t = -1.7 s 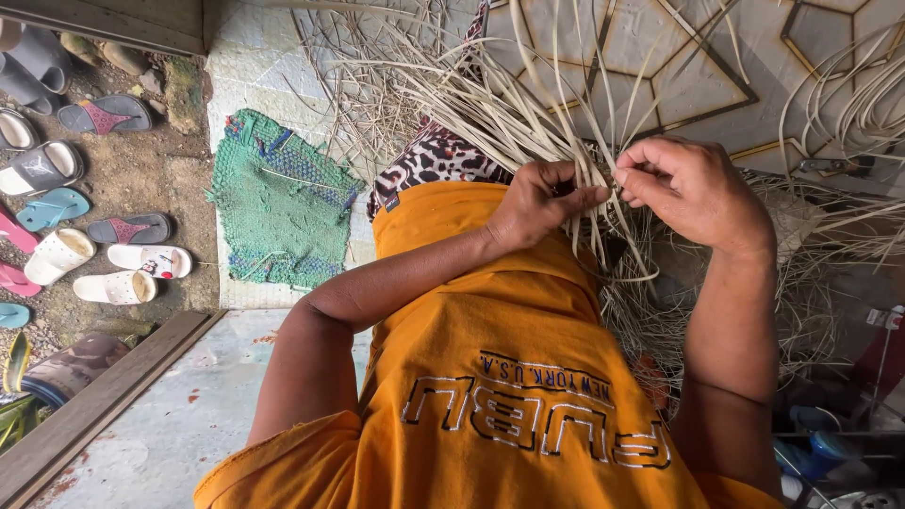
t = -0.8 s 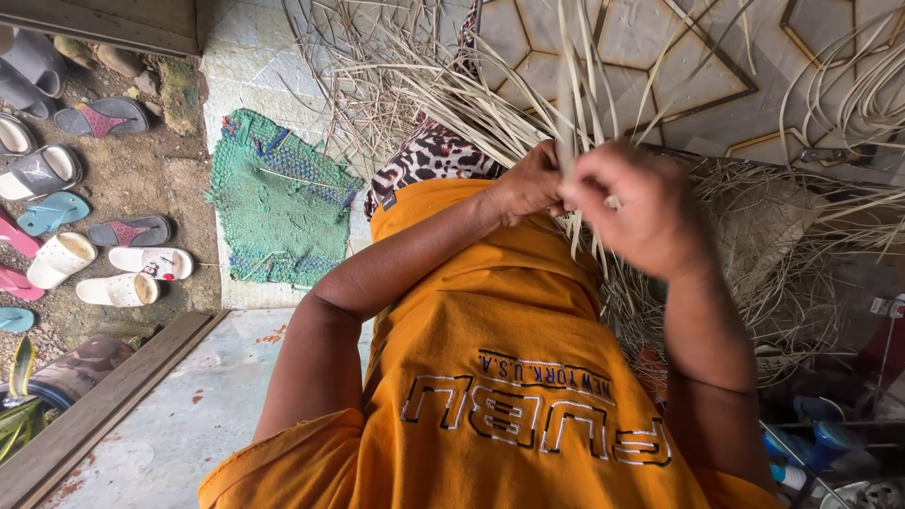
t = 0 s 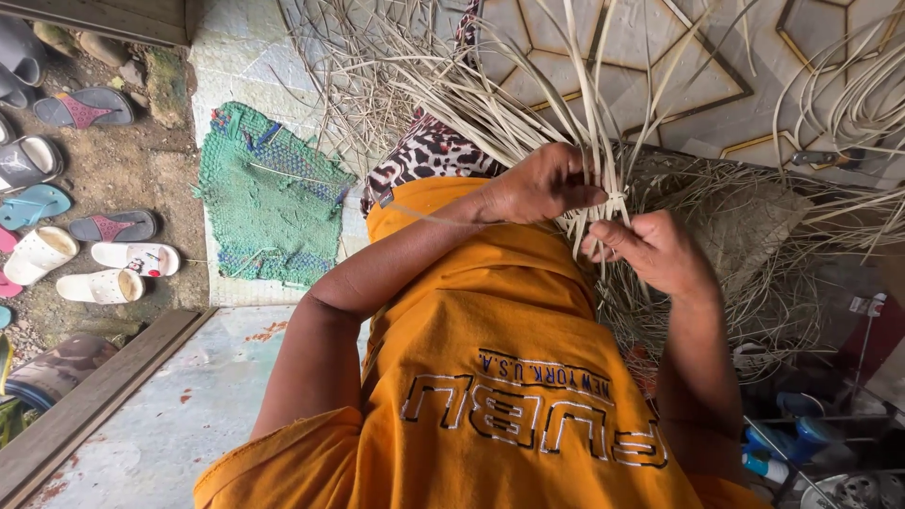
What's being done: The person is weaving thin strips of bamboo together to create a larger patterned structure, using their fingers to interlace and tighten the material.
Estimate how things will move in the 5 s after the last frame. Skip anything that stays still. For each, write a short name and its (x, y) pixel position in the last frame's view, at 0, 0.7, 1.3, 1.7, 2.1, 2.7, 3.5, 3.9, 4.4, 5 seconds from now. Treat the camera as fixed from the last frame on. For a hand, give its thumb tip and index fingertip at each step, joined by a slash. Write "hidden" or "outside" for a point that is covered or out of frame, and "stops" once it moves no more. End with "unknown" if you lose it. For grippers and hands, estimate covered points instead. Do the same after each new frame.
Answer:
partly woven bunch of bamboo strips: (602, 175) (592, 170) (588, 159) (585, 157) (583, 157) (580, 151) stops
left hand: (605, 195)/(593, 202) (578, 195)/(579, 191) (574, 188)/(570, 194) (572, 194)/(565, 201) (574, 193)/(582, 195) (576, 193)/(580, 196) (565, 167)/(576, 167) (583, 169)/(590, 180) (584, 180)/(588, 200) (585, 168)/(582, 180)
right hand: (602, 228)/(607, 251) (581, 216)/(601, 258) (650, 188)/(647, 189) (623, 169)/(620, 170) (627, 185)/(598, 178) (597, 173)/(592, 162) (596, 184)/(597, 188) (592, 185)/(591, 184) (599, 171)/(600, 167) (611, 175)/(607, 171)

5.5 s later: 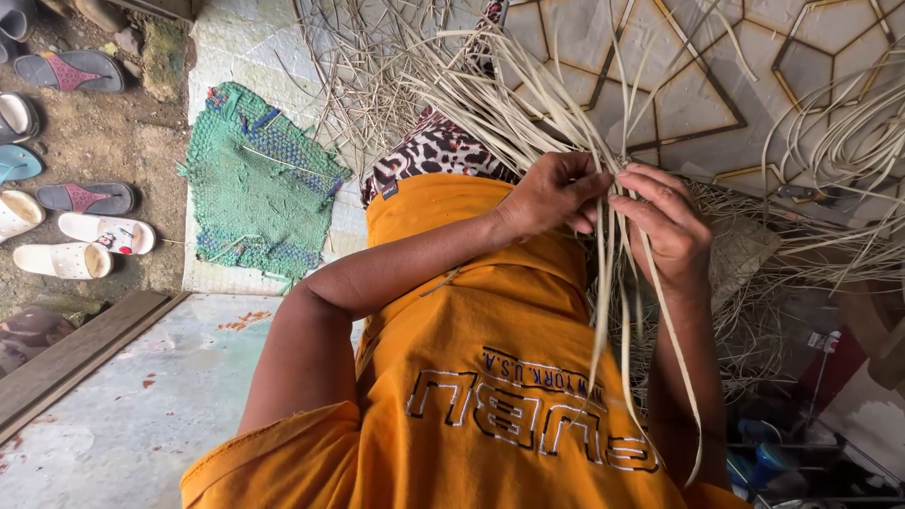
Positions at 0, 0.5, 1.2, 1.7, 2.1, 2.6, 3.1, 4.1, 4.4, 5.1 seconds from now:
partly woven bunch of bamboo strips: (604, 157) (597, 157) (594, 163) (595, 164) (588, 162) (591, 165) (598, 174) (591, 180) (589, 183) (596, 174)
left hand: (602, 176)/(599, 199) (609, 190)/(607, 207) (596, 193)/(594, 210) (595, 203)/(607, 203) (587, 175)/(592, 193) (592, 193)/(584, 213) (597, 197)/(580, 217) (593, 205)/(574, 220) (591, 207)/(574, 220) (584, 191)/(582, 204)
right hand: (618, 196)/(612, 202) (614, 177)/(623, 165) (615, 178)/(613, 178) (614, 185)/(613, 179) (616, 192)/(603, 191) (605, 169)/(606, 172) (611, 172)/(623, 171) (604, 175)/(608, 167) (600, 170)/(605, 166) (621, 221)/(623, 213)

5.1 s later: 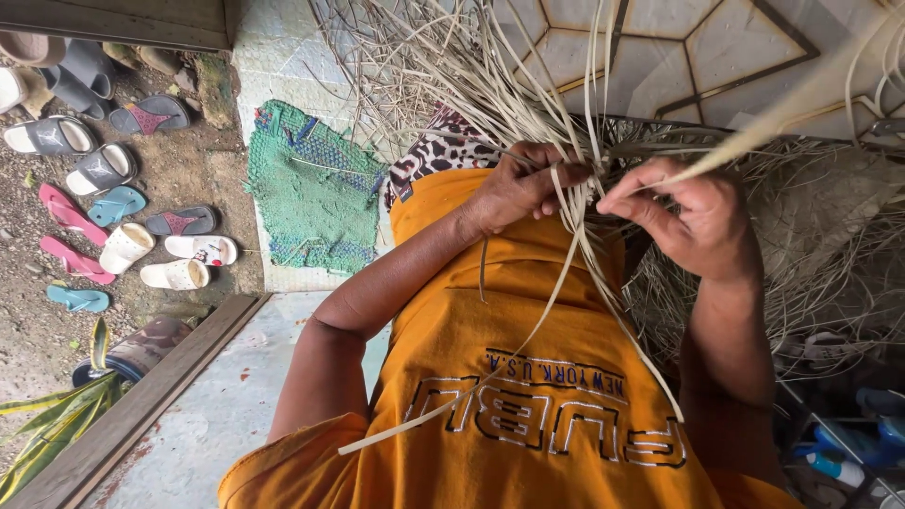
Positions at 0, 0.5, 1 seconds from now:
partly woven bunch of bamboo strips: (583, 156) (572, 137) (586, 134)
left hand: (576, 175)/(578, 187) (587, 132)/(568, 154) (612, 132)/(583, 157)
right hand: (612, 204)/(614, 195) (618, 211)/(630, 203) (656, 251)/(736, 166)

